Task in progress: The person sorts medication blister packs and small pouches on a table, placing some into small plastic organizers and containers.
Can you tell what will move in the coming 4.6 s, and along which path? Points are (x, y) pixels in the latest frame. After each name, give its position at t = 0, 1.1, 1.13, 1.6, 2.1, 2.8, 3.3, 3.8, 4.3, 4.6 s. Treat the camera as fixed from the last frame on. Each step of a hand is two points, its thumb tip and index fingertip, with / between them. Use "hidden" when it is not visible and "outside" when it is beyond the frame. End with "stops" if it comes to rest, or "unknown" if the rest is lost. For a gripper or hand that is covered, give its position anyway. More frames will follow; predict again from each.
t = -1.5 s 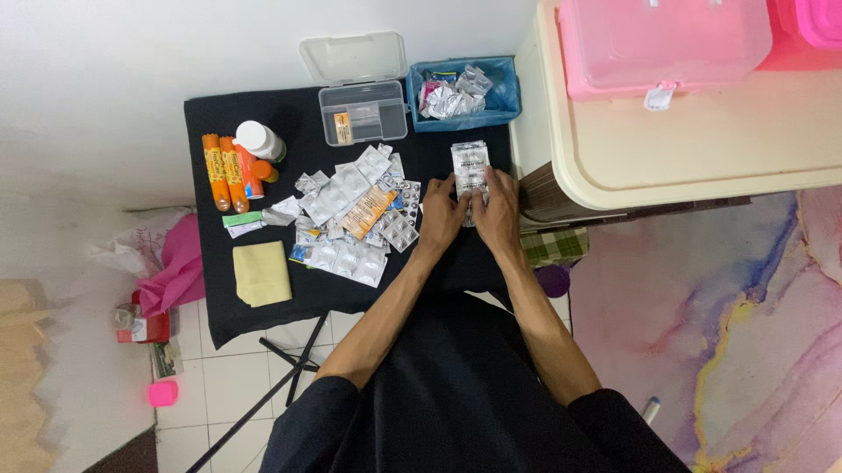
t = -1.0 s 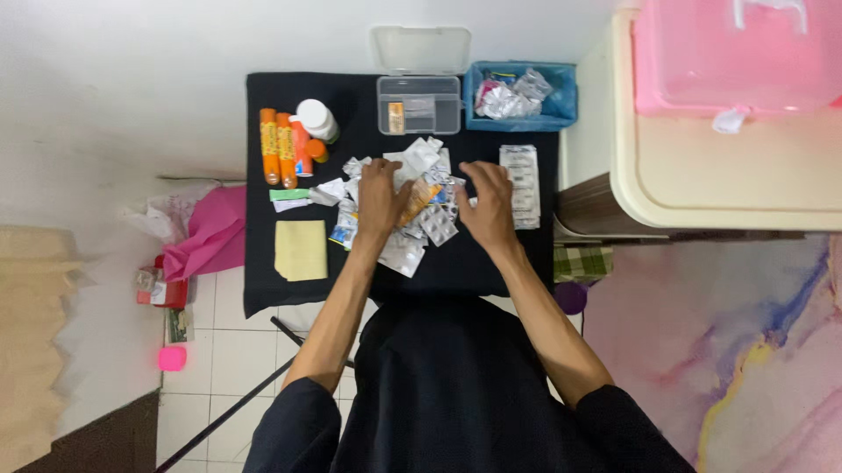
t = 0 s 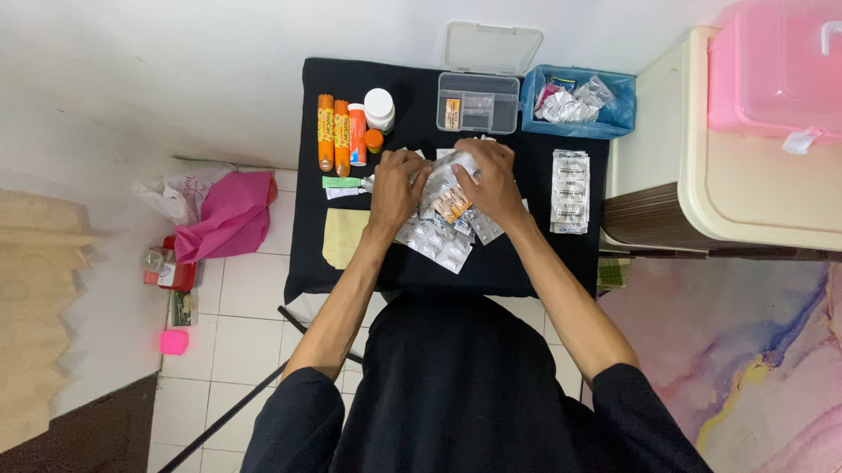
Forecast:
silver foil pill strip: (454, 175) (546, 188) (555, 188) (574, 189) stops
white and orange blister strip: (466, 167) (466, 167) (466, 167) (466, 167) (466, 167) (473, 157) (460, 149) (451, 146) (453, 150) (458, 140)
left hand: (428, 171)/(427, 163) (553, 198)/(545, 185) (558, 196)/(549, 181) (575, 194)/(567, 174) (578, 199)/(569, 173) (464, 180)/(456, 160) (446, 148)/(444, 148) (434, 147)/(433, 146) (438, 159)/(437, 143) (479, 155)/(469, 134)
right hand: (456, 167)/(458, 147) (568, 191)/(571, 180) (575, 190)/(579, 179) (594, 199)/(611, 183) (594, 199)/(611, 181) (505, 184)/(508, 163) (499, 165)/(507, 149) (490, 157)/(504, 133) (525, 162)/(526, 157) (525, 179)/(526, 178)

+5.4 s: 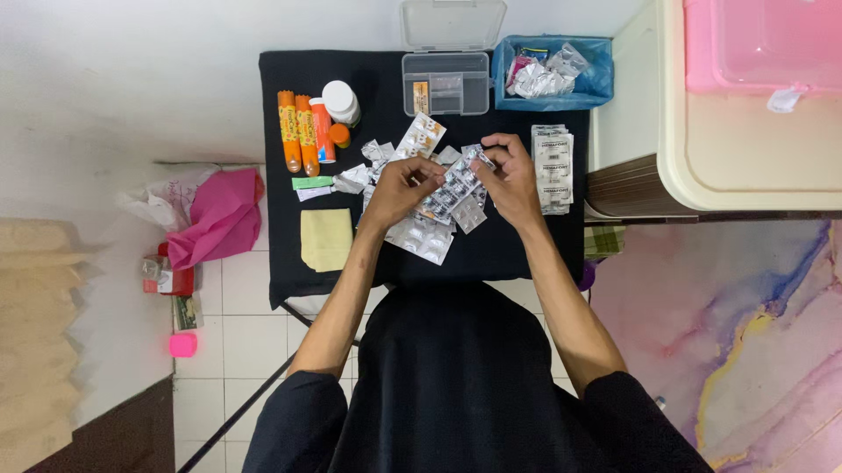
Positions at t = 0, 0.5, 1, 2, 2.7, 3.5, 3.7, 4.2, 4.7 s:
silver foil pill strip: hidden hidden hidden hidden (421, 180) (488, 202) (496, 198) (520, 174) (526, 172)
long white printed blister strip: (454, 183) (416, 150) stops
long blue and silver pill strip: (420, 238) (408, 230) (410, 216) (438, 175) (446, 173) stops
left hand: (442, 182)/(443, 177) (402, 159)/(397, 151) (380, 165)/(382, 162) (410, 240)/(412, 224) (388, 181)/(386, 178) (480, 206)/(479, 198) (486, 196)/(487, 192) (513, 170)/(506, 162) (522, 168)/(512, 157)
right hand: (471, 163)/(482, 139) (408, 268)/(412, 234) (436, 215)/(438, 209) (452, 190)/(454, 181) (444, 202)/(445, 197) (495, 201)/(503, 184) (525, 196)/(537, 180) (535, 196)/(578, 160) (550, 192)/(587, 151)

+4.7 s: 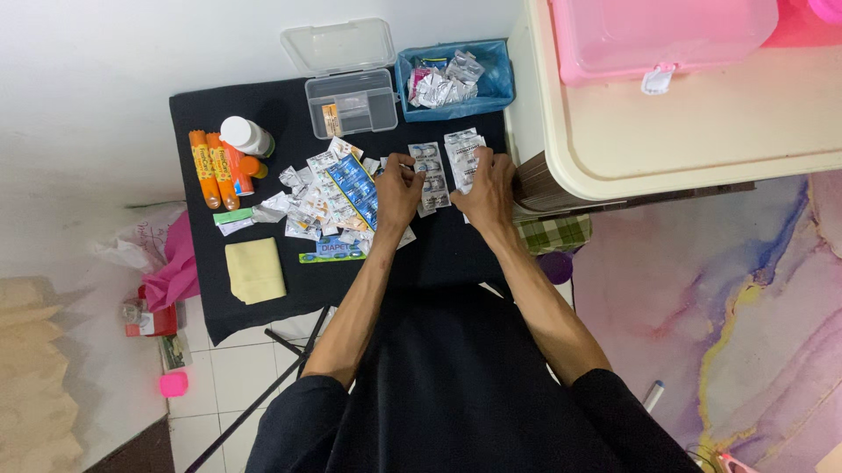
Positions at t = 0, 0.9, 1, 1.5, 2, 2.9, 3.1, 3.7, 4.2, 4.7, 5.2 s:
silver foil pill strip: (429, 175) (463, 168) (465, 167) stops
long blue and silver pill strip: (355, 191) (355, 191) (355, 191) (355, 191) (367, 195) (341, 195) (351, 199) (408, 186) (425, 178) (438, 177) (444, 181)
left hand: (424, 172)/(412, 163) (439, 179)/(435, 170) (447, 184)/(442, 172) (456, 184)/(448, 161) (355, 209)/(346, 199) (326, 198)/(329, 193) (336, 204)/(339, 198) (406, 179)/(397, 168) (420, 167)/(407, 141) (432, 169)/(417, 143) (436, 174)/(425, 146)
right hand: (454, 192)/(476, 147) (458, 187)/(486, 148) (462, 188)/(490, 151) (465, 186)/(485, 152) (377, 215)/(383, 187) (355, 205)/(353, 200) (354, 190)/(361, 165) (432, 167)/(442, 153) (448, 203)/(469, 157) (462, 191)/(484, 153) (461, 190)/(481, 153)

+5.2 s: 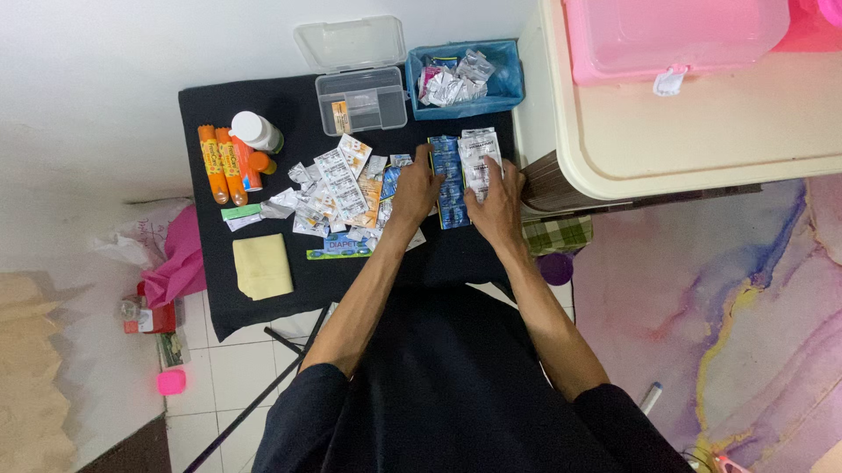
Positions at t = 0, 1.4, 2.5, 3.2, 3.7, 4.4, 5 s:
silver foil pill strip: (480, 159) (480, 159) (480, 159) (481, 169) (473, 176) stops
shorter blue pill strip: hidden (394, 164) (444, 162) stops
small pink pill packet: hidden hidden hidden hidden hidden (398, 201) (374, 162)
left hand: (442, 175)/(431, 147) (360, 208)/(343, 183) (434, 185)/(434, 188) (427, 180)/(420, 168) (427, 214)/(419, 193) (391, 211)/(392, 201) (350, 171)/(345, 156)
right hand: (467, 190)/(487, 154) (398, 162)/(397, 147) (471, 177)/(480, 158) (475, 182)/(492, 155) (438, 216)/(441, 202) (399, 195)/(398, 180) (358, 170)/(357, 147)

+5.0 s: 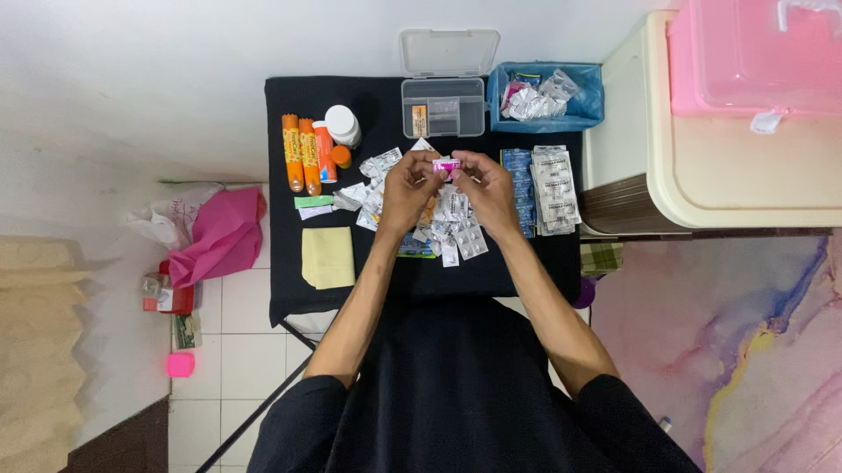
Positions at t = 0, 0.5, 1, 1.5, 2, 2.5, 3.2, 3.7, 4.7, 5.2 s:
small pink pill packet: (446, 167) (442, 119) stops
small blue and silver foil piece: (471, 174) (471, 174) (471, 174) (471, 174) (469, 176) (519, 111) hidden hidden hidden hidden
small silver foil piece: hidden hidden hidden hidden hidden hidden (505, 143) (529, 106) hidden hidden
small silver foil piece: hidden hidden hidden hidden hidden hidden hidden hidden (447, 160) (482, 155)
left hand: (445, 174)/(440, 158) (424, 129)/(422, 120) (423, 129)/(422, 125) (461, 173)/(460, 150) (463, 178)/(470, 162) (472, 177)/(472, 172) (511, 142)/(509, 142) (460, 148)/(456, 141) (443, 177)/(440, 159) (476, 154)/(476, 160)
right hand: (455, 174)/(457, 151) (446, 106)/(447, 103) (442, 119)/(440, 113) (478, 165)/(480, 148) (481, 175)/(479, 165) (540, 106)/(542, 98) (529, 137)/(527, 125) (542, 101)/(548, 91) (455, 163)/(451, 156) (492, 152)/(494, 135)

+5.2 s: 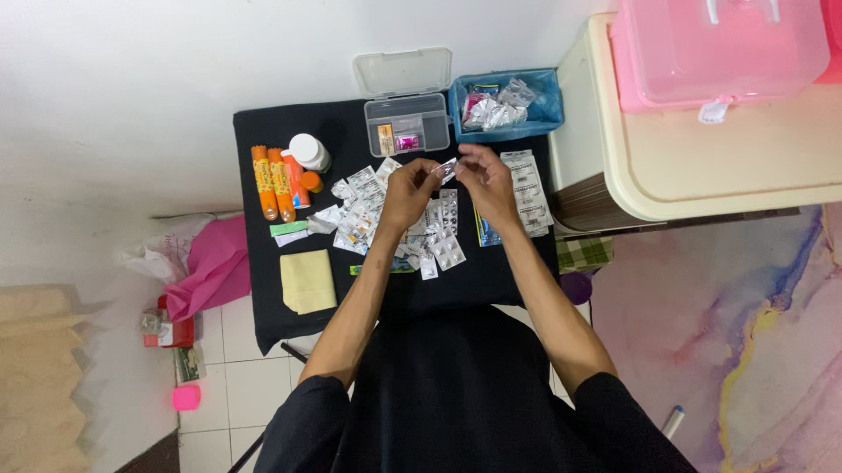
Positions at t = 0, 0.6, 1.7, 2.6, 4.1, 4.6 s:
small silver foil piece: (447, 171) (502, 123) hidden hidden hidden hidden
silver blister pack with round pockets: (449, 212) (449, 212) (450, 207) (450, 194) (496, 115) (493, 121)
left hand: (442, 170)/(443, 175) (478, 138)/(473, 130) (450, 197)/(446, 184) (450, 187)/(442, 175) (483, 157)/(469, 124) (431, 180)/(427, 165)
right hand: (455, 167)/(457, 150) (508, 122)/(511, 109) (462, 205)/(462, 192) (462, 221)/(467, 204) (509, 117)/(515, 99) (468, 161)/(470, 145)

